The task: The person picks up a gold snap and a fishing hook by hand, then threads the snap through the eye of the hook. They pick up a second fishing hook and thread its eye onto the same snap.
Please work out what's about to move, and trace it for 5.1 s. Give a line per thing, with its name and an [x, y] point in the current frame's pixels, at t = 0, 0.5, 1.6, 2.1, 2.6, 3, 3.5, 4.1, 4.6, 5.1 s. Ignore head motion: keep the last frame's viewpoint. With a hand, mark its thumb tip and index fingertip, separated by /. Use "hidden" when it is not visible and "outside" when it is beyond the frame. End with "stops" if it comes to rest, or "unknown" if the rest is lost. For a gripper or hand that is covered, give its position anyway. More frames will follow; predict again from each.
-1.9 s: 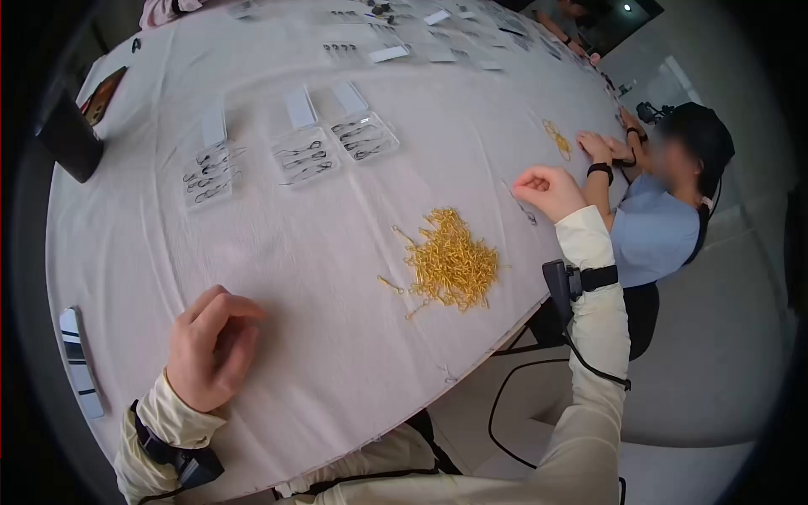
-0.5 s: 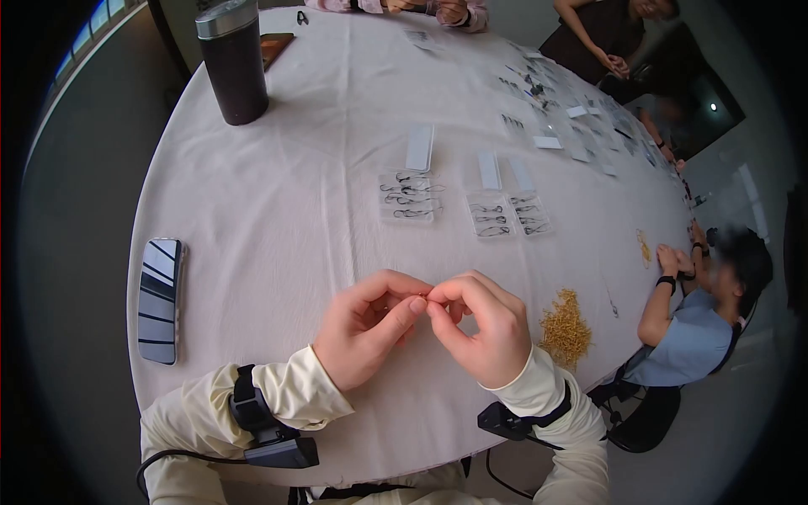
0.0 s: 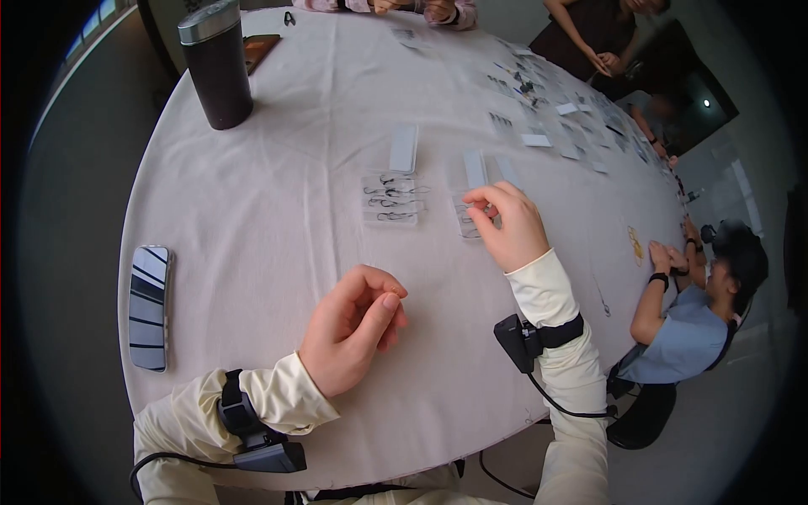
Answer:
left hand: [391, 298]/[400, 301] [402, 307]/[405, 301] [400, 317]/[393, 305] [379, 325]/[405, 311] [384, 332]/[413, 314] [391, 332]/[405, 321] [395, 330]/[403, 319] [398, 328]/[404, 316] [401, 321]/[406, 313] [408, 321]/[414, 314]
right hand: [474, 209]/[473, 199] [480, 200]/[482, 199] [426, 312]/[417, 308] [445, 335]/[451, 323] [444, 332]/[452, 316] [438, 336]/[442, 323] [433, 330]/[437, 322] [434, 334]/[437, 320] [435, 325]/[437, 314] [442, 328]/[440, 329]

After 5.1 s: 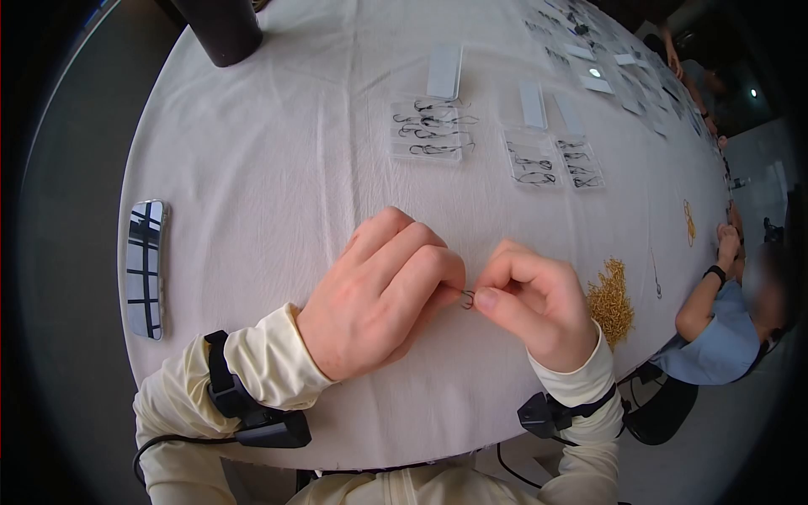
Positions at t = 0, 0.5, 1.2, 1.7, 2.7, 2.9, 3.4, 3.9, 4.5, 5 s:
gold snap: hidden hidden hidden hidden [437, 264] [438, 258] [446, 267] [451, 274] [457, 284] [437, 275]
dark double fishing hook with cord loop: [467, 298] [466, 296] [478, 268] [483, 262] [460, 264] [461, 266] [460, 264] [456, 270] stops
left hand: [436, 285]/[444, 278] [436, 284]/[441, 283] [422, 277]/[436, 261] [403, 271]/[426, 253] [415, 269]/[419, 255] [425, 268]/[422, 269] [438, 279]/[433, 273] [437, 284]/[431, 278] [442, 293]/[437, 286] [434, 285]/[438, 270]
right hand: [480, 298]/[477, 299] [484, 295]/[480, 285] [495, 268]/[502, 267] [523, 251]/[533, 254] [473, 267]/[479, 265] [475, 267]/[483, 267] [475, 268]/[485, 268] [463, 275]/[470, 267] [470, 277]/[476, 277] [470, 268]/[476, 268]

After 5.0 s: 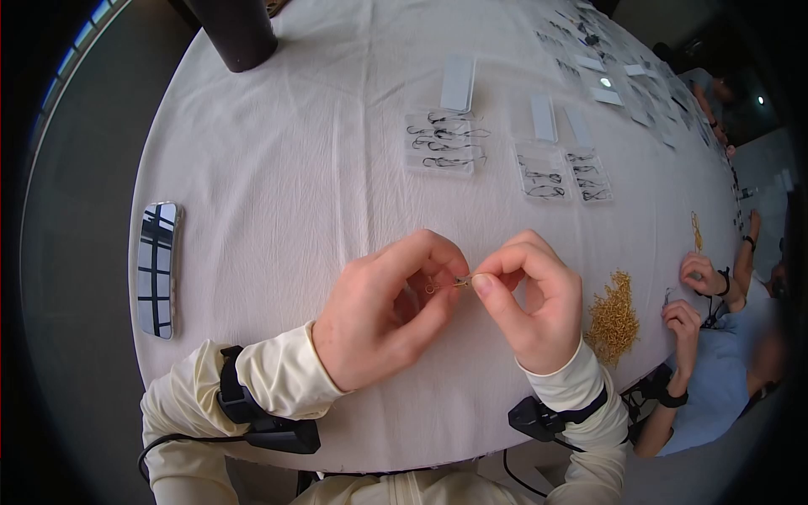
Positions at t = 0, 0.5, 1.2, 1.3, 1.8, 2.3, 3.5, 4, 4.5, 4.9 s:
gold snap: [447, 285] [445, 286] [439, 286] [438, 286] [457, 290] [447, 290] [437, 274] [448, 263] [454, 265] [437, 277]
dark double fishing hook with cord loop: [465, 282] [465, 281] [465, 279] [464, 280] [466, 287] [468, 294] [468, 278] [458, 285] [466, 292] [470, 306]
right hand: [479, 279]/[484, 279] [475, 283]/[480, 283] [473, 285]/[477, 282] [474, 283]/[478, 280] [477, 286]/[480, 285] [484, 292]/[479, 295] [498, 272]/[486, 271] [460, 296]/[469, 280] [472, 301]/[469, 294] [478, 307]/[452, 306]

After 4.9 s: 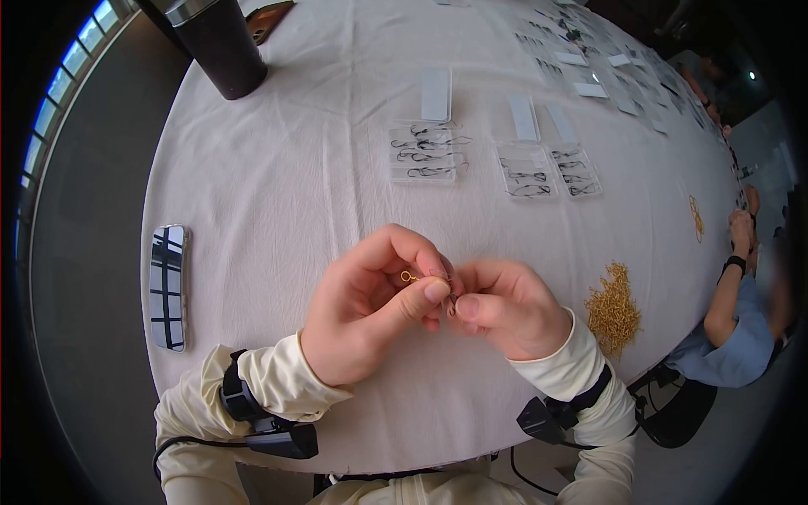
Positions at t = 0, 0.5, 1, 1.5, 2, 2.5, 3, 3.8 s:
gold snap: [415, 278] [389, 262] [398, 275] [412, 286] [426, 288] [440, 290] [454, 292] [447, 293]
dark double fishing hook with cord loop: [451, 303] [431, 284] [446, 280] [455, 274] [456, 274] [451, 280] [452, 276] [446, 281]
left hand: [439, 283]/[431, 275] [419, 265]/[410, 257] [425, 274]/[418, 267] [437, 283]/[432, 278] [441, 288]/[439, 284] [433, 283]/[435, 287] [438, 294]/[435, 294] [424, 297]/[430, 290]
right hand: [459, 304]/[437, 305] [435, 304]/[447, 289] [450, 287]/[456, 280] [465, 274]/[465, 269] [470, 270]/[465, 264] [463, 279]/[459, 271] [466, 275]/[464, 266] [456, 294]/[460, 282]

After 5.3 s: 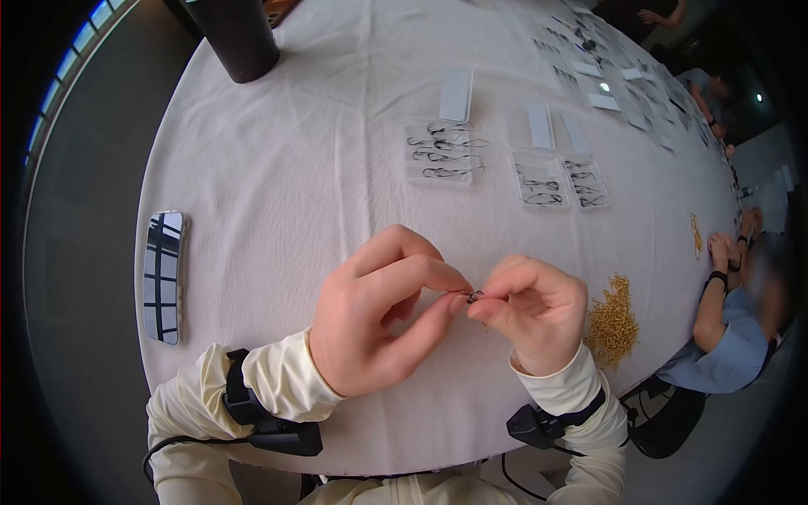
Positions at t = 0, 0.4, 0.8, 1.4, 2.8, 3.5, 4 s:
gold snap: hidden hidden hidden hidden [432, 307] [463, 305] [463, 300]
dark double fishing hook with cord loop: [473, 297] [467, 307] [471, 314] [470, 329] [471, 293] [472, 283] [475, 287]
left hand: [442, 303]/[454, 297] [450, 303]/[448, 303] [462, 303]/[469, 313] [471, 306]/[475, 329] [440, 303]/[434, 298] [444, 295]/[447, 286] [449, 293]/[447, 284]
right hand: [466, 310]/[481, 300] [461, 322]/[473, 305] [473, 313]/[477, 295] [477, 320]/[486, 315] [484, 285]/[480, 292] [472, 294]/[490, 290] [481, 291]/[496, 286]

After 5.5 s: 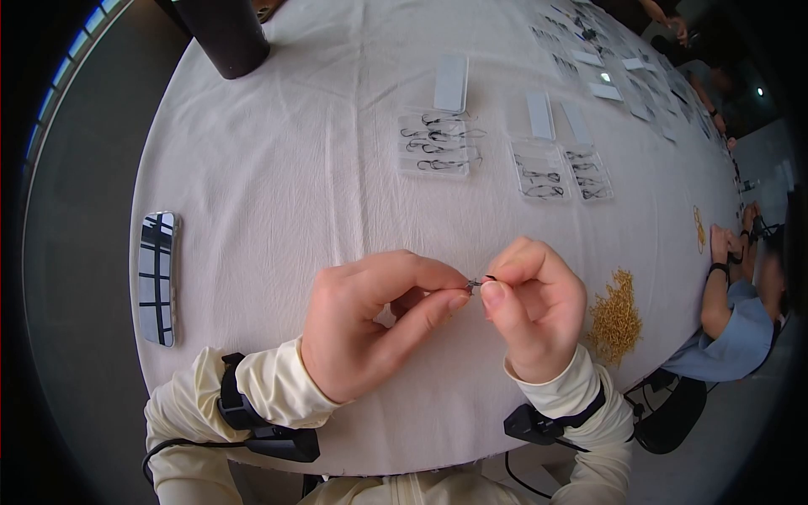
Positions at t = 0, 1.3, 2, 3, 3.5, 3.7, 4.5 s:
gold snap: hidden hidden hidden hidden [457, 301] [455, 313] [448, 355]
dark double fishing hook with cord loop: [478, 283] [469, 290] [463, 289] [450, 286] [458, 290] [457, 293] [471, 332]
left hand: [448, 297]/[447, 292] [444, 302]/[444, 293] [440, 304]/[445, 296] [425, 300]/[421, 292] [433, 300]/[430, 298] [441, 302]/[436, 295] [461, 322]/[457, 340]
right hand: [480, 291]/[491, 287] [477, 294]/[490, 302] [481, 309]/[485, 298] [470, 300]/[470, 279] [466, 292]/[478, 287] [467, 298]/[476, 291] [465, 329]/[467, 313]

